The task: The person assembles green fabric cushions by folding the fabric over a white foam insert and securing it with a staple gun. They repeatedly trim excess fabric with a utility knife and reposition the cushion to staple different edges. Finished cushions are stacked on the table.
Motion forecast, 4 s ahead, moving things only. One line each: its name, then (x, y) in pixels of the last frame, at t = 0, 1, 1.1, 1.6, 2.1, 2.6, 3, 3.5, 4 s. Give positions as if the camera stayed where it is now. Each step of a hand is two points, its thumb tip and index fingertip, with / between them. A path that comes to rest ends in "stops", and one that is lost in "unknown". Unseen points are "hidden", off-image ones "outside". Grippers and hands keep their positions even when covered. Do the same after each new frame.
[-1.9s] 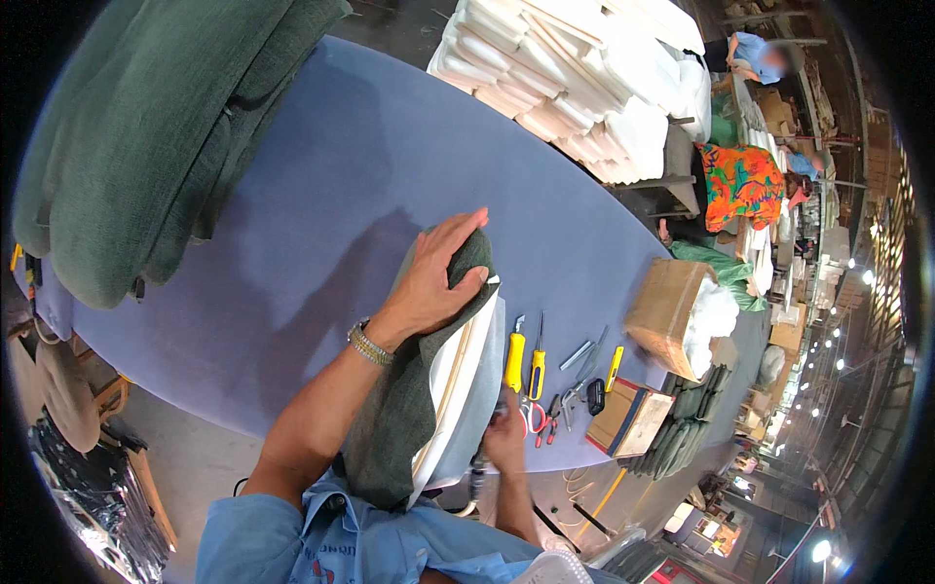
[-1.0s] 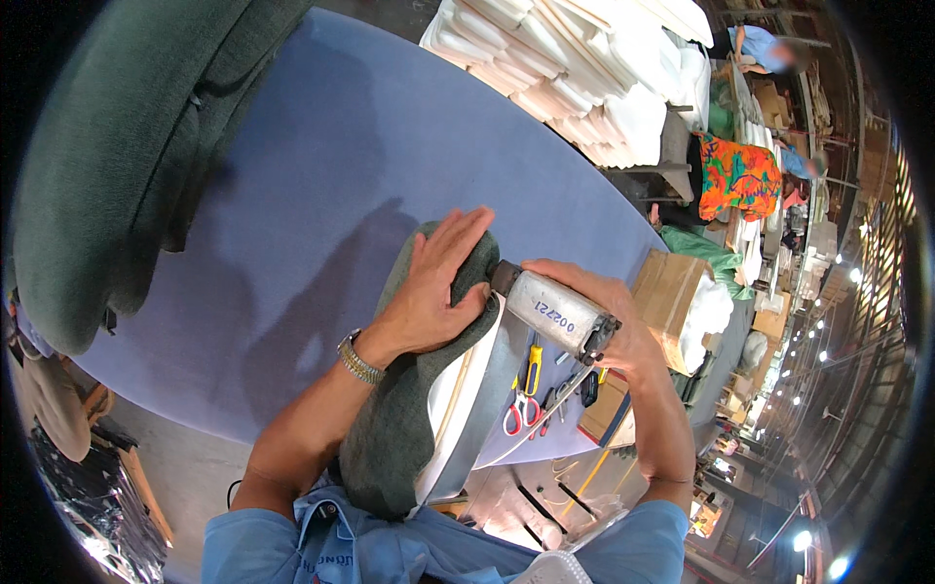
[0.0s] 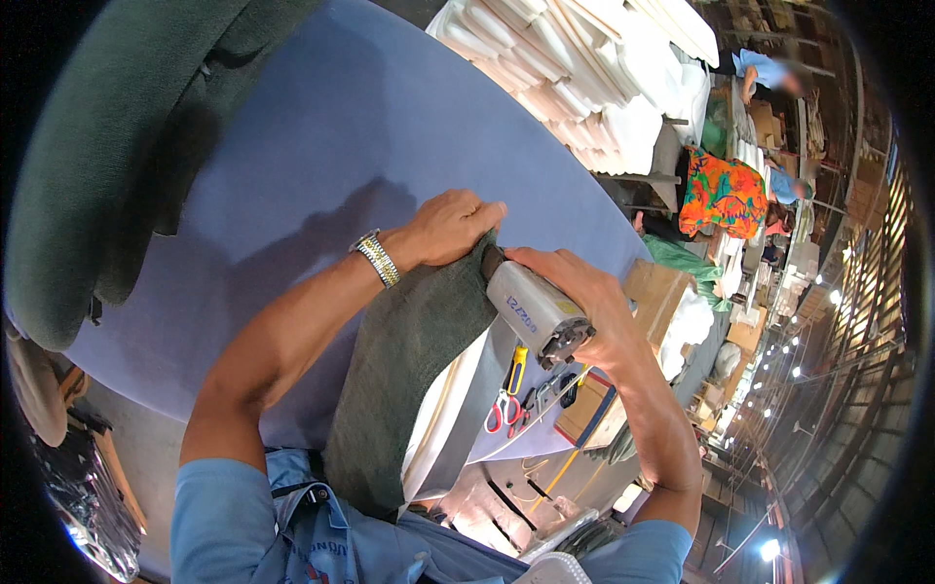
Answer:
green fabric cushion with white foam insert: (416, 372) (562, 548) (521, 567) (464, 558) outside (394, 495) (212, 430) (280, 407) (320, 447)
silver pneumatic staple gun: (536, 310) (435, 378) (401, 399) (423, 414) stops
left hand: (501, 210)/(479, 235) (696, 509)/(616, 501) (589, 552)/(557, 545) (469, 567)/(464, 550) outside outside outside/(131, 565) (225, 488)/(203, 461) (211, 460)/(229, 457)
right hand: (526, 336)/(514, 253) (420, 413)/(456, 379) (405, 421)/(432, 391) (675, 542)/(708, 497) outside (458, 374)/(489, 309) (375, 289)/(374, 270) (379, 290)/(383, 280) (481, 422)/(454, 391)

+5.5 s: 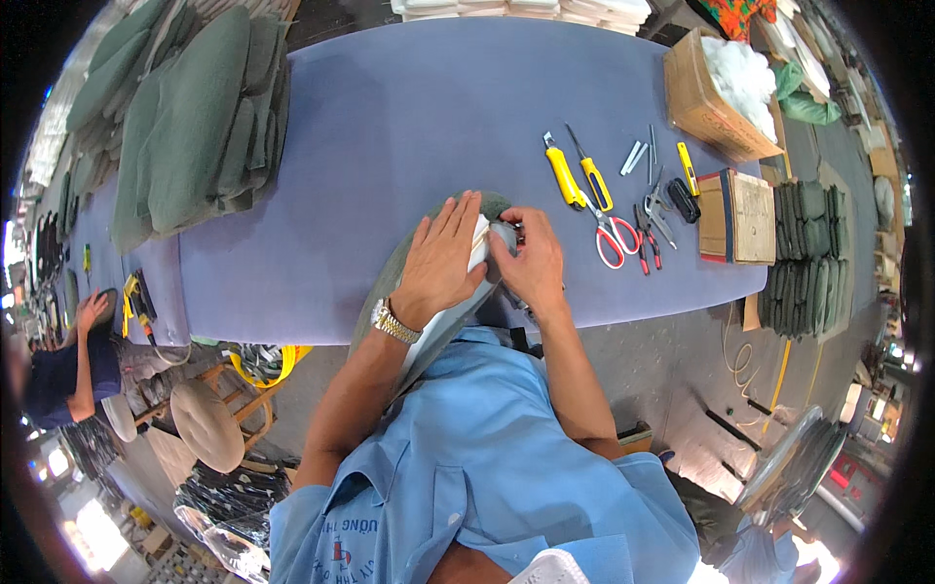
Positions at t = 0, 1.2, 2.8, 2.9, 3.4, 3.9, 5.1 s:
green fabric cushion with white foam insert: (438, 299) (427, 280) (452, 271) (453, 272) (448, 258) (466, 237) (467, 300)
silver pneumatic staple gun: (530, 265) (530, 265) (568, 246) (574, 253) (538, 257) (548, 274) (560, 279)
left hand: (476, 267)/(476, 196) (468, 248)/(482, 209) (480, 236)/(491, 201) (480, 235)/(491, 202) (481, 231)/(493, 196) (497, 233)/(509, 203) (499, 255)/(488, 213)
right hand: (498, 234)/(508, 216) (492, 216)/(491, 242) (555, 257)/(572, 227) (556, 258)/(574, 214) (532, 261)/(535, 210) (546, 271)/(546, 211) (505, 237)/(507, 246)

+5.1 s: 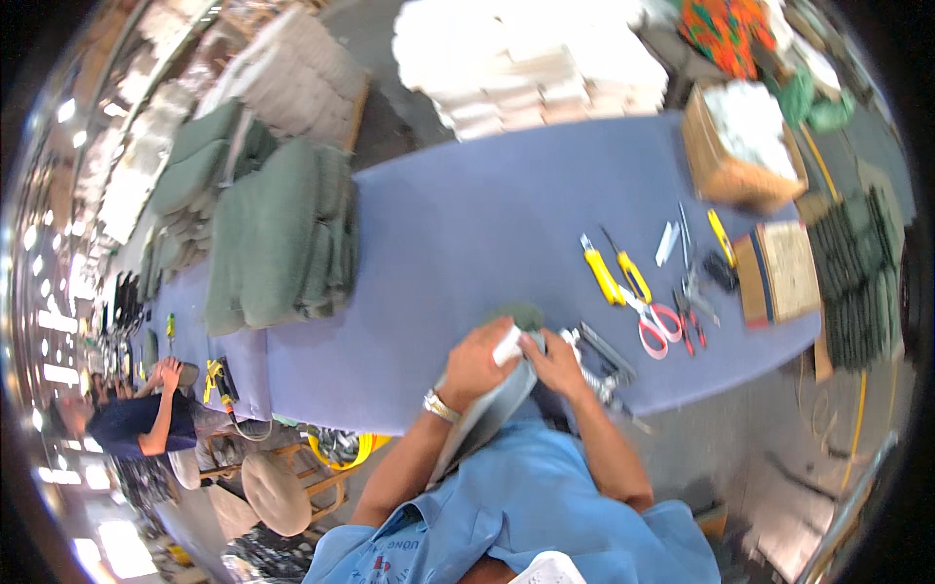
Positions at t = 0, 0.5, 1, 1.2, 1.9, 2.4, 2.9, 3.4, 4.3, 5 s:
green fabric cushion with white foam insert: (489, 394) (412, 395) (469, 337) (470, 333) (466, 303) (446, 282) (451, 288) (471, 286) (461, 271) (467, 259)
large yellow utility knife: hidden hidden (553, 388) (553, 388) (552, 313) (481, 348) (533, 364) (513, 384) (422, 347) (444, 302)
left hand: (515, 356)/(505, 319) (415, 362)/(366, 312) (468, 397)/(441, 375) (479, 419)/(455, 399) (480, 406)/(456, 379) (448, 384)/(448, 362) (450, 383)/(446, 374) (458, 370)/(451, 370) (463, 368)/(458, 363) (465, 365)/(459, 364)
right hand: (521, 339)/(529, 346) (418, 326)/(427, 335) (447, 348)/(452, 341) (594, 254)/(598, 240) (623, 270)/(621, 261) (550, 327)/(535, 313) (549, 357)/(550, 329) (525, 352)/(526, 348) (463, 294)/(481, 293) (465, 286)/(484, 291)

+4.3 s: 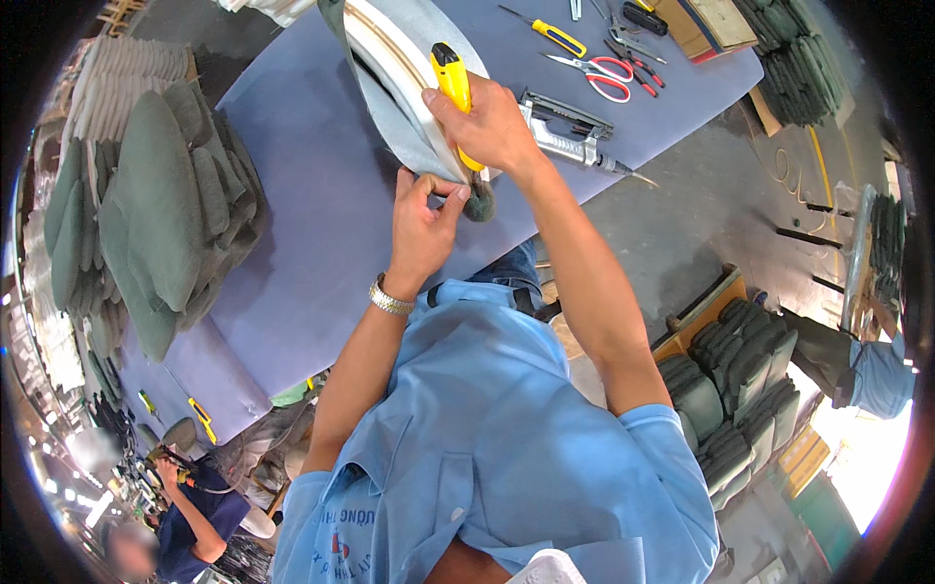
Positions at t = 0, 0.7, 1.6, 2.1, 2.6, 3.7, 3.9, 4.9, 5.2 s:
green fabric cushion with white foam insert: (406, 85) (404, 76) (394, 73) (389, 84) (388, 92) (394, 93) (392, 92) (397, 83) (391, 93)
large yellow utility knife: (457, 105) (434, 79) (440, 76) (430, 99) (426, 102) (447, 107) (445, 103) (441, 88) (431, 106)
left hand: (467, 191)/(456, 192) (466, 189)/(457, 194) (425, 188)/(419, 191) (448, 183)/(442, 210) (445, 185)/(450, 200) (454, 188)/(459, 199) (454, 190)/(458, 200) (450, 186)/(458, 191) (438, 196)/(441, 182)
right hand: (426, 99)/(442, 100) (419, 98)/(440, 102) (415, 82)/(432, 90) (408, 99)/(426, 100) (408, 102)/(422, 96) (430, 102)/(446, 117) (430, 106)/(445, 106) (424, 89)/(442, 94) (408, 104)/(429, 106)

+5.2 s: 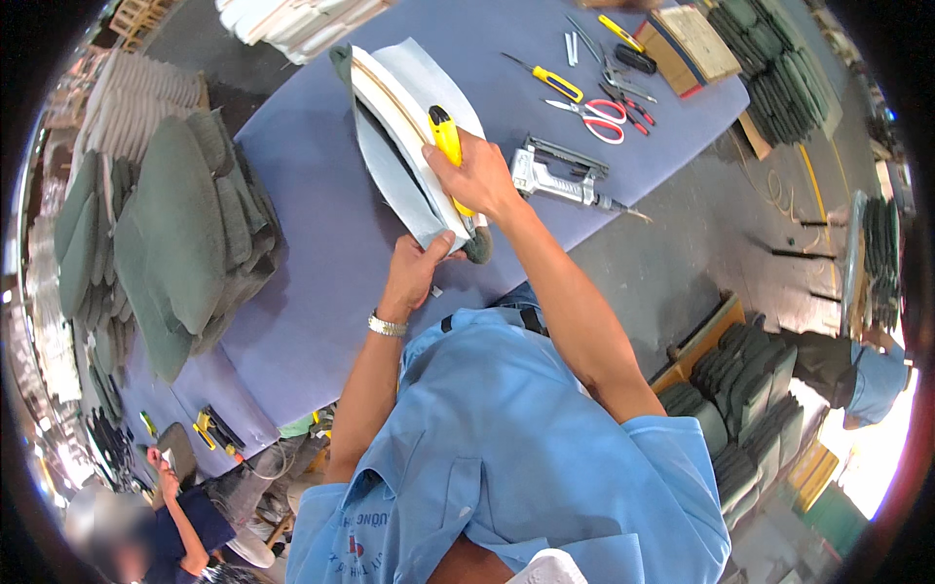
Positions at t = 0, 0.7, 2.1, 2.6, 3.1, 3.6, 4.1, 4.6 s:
green fabric cushion with white foam insert: (409, 139) (414, 171) (421, 174) (448, 160) (440, 180) (445, 184) (442, 187) (430, 176)
large yellow utility knife: (450, 155) (579, 135) hidden hidden (574, 137) stops
left hand: (451, 235)/(453, 223) (494, 264)/(470, 252) (409, 280)/(312, 298) (485, 254)/(440, 262) (485, 269)/(438, 270) (489, 276)/(445, 275) (485, 277)/(446, 274) (471, 278)/(436, 264)
right hand: (426, 151)/(443, 152) (558, 133)/(569, 129) (458, 157)/(417, 114) (450, 155)/(402, 164) (472, 258)/(470, 252) (466, 261)/(460, 250) (464, 270)/(466, 257) (463, 262)/(469, 251)

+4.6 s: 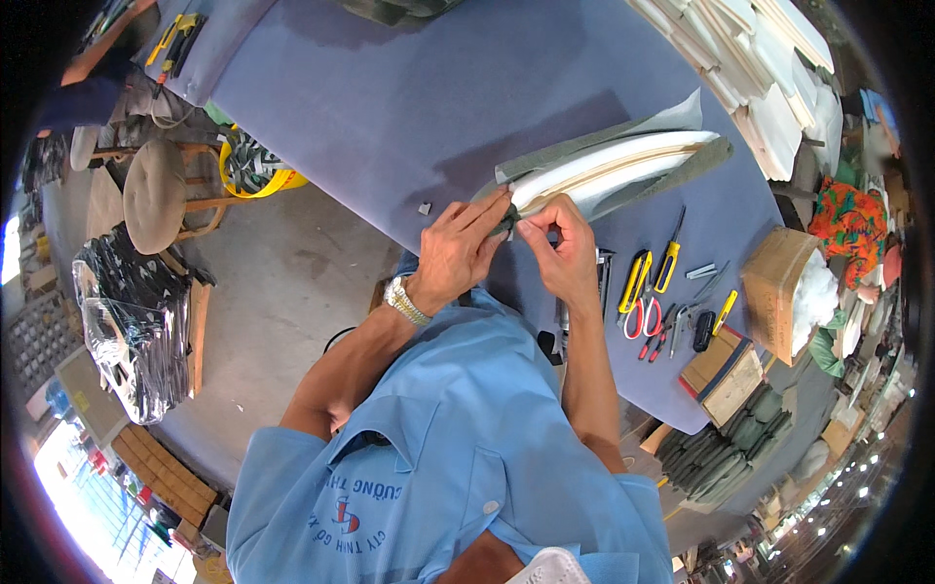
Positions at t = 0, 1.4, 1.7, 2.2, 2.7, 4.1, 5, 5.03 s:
green fabric cushion with white foam insert: (606, 168) (588, 190) (591, 202) (591, 196) (585, 178) (594, 179) (569, 134) (576, 127)
silver pneumatic staple gun: (581, 299) (569, 315) (542, 291) (539, 283) (528, 259) (540, 266) (578, 264) (577, 268)
left hand: (497, 236)/(509, 196) (488, 247)/(501, 207) (491, 252)/(509, 216) (486, 250)/(503, 211) (477, 235)/(493, 196) (490, 228)/(491, 186) (424, 35)/outside (431, 24)/outside
right hand: (520, 225)/(533, 227) (542, 335)/(563, 309) (520, 313)/(536, 288) (522, 307)/(537, 280) (514, 289)/(523, 251) (512, 286)/(529, 268) (577, 276)/(590, 262) (594, 277)/(604, 265)

